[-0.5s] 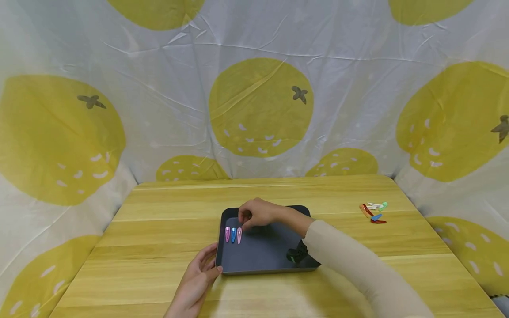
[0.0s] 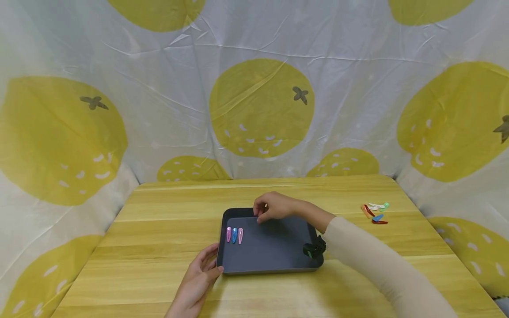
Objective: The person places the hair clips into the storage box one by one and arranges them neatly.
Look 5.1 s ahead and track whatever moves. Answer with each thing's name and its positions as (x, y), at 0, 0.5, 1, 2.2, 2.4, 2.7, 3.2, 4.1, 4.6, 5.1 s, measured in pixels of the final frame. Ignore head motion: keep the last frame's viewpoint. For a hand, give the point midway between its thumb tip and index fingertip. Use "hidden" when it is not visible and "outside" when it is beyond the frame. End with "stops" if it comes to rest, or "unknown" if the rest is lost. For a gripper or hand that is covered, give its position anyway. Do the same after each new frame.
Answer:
blue hair clip: (378, 217) (378, 217) (378, 217) (378, 217) (378, 217) (377, 217) (377, 217) (374, 212) (367, 211) (356, 210)
right hand: (252, 220) (267, 217) (293, 206) (354, 209) (362, 214) (370, 219) (371, 221) (367, 214) (360, 209) (349, 209)

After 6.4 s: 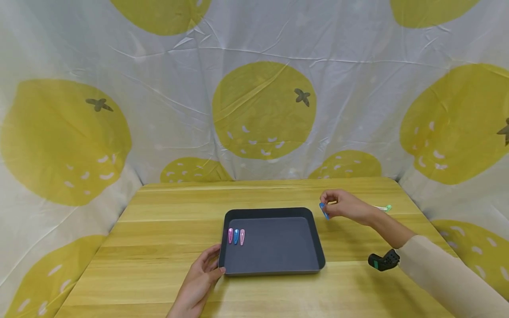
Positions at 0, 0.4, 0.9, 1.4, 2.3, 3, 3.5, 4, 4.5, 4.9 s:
blue hair clip: (324, 210) (309, 211) (288, 218) (266, 223) (250, 233) (248, 239) stops
right hand: (318, 209) (304, 209) (281, 215) (260, 220) (245, 230) (243, 234) (247, 232) (257, 226) (271, 219) (281, 216)

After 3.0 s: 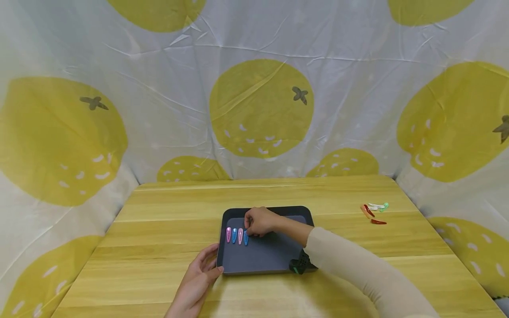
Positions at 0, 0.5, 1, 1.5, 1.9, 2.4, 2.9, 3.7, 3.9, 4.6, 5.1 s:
right hand: (241, 233) (245, 231) (255, 225) (268, 218) (279, 215) (299, 209) (322, 203) (362, 210) (367, 212) (370, 222) (372, 224)

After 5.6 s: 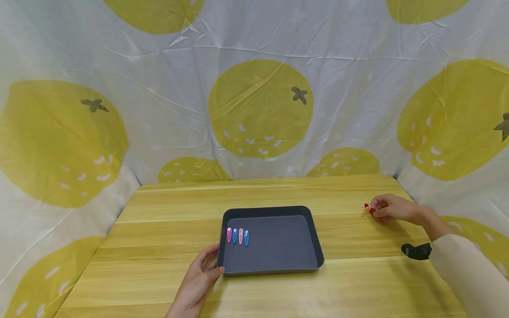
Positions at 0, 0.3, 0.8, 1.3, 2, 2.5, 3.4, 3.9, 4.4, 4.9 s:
red hair clip: (375, 213) (368, 209) (352, 209) (337, 206) (318, 207) (300, 209) (268, 219) (256, 232) (252, 237) (252, 238)
right hand: (369, 215) (362, 210) (346, 208) (332, 205) (312, 206) (292, 206) (260, 218) (250, 229) (247, 234) (246, 235)

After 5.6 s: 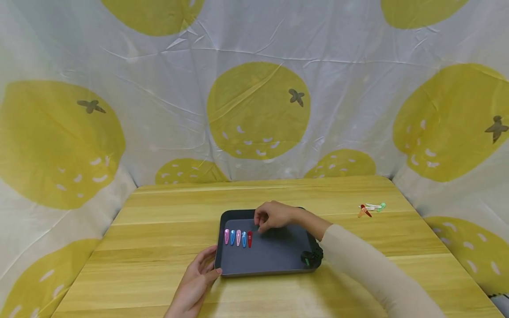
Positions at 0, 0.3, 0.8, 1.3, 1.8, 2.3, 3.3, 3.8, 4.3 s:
right hand: (253, 230) (260, 225) (273, 217) (296, 207) (325, 196) (347, 190) (383, 201) stops

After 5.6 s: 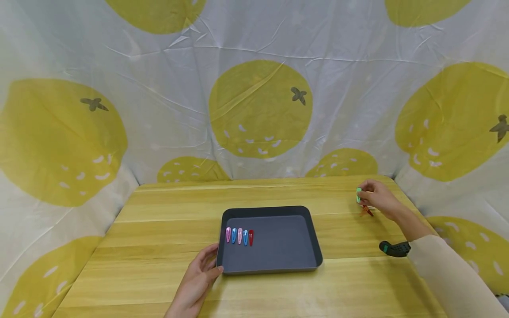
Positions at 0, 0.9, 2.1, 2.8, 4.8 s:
light green hair clip: (359, 195) (326, 195) (274, 219) (261, 235) (257, 237)
right hand: (353, 193) (321, 193) (268, 216) (255, 232) (272, 217)

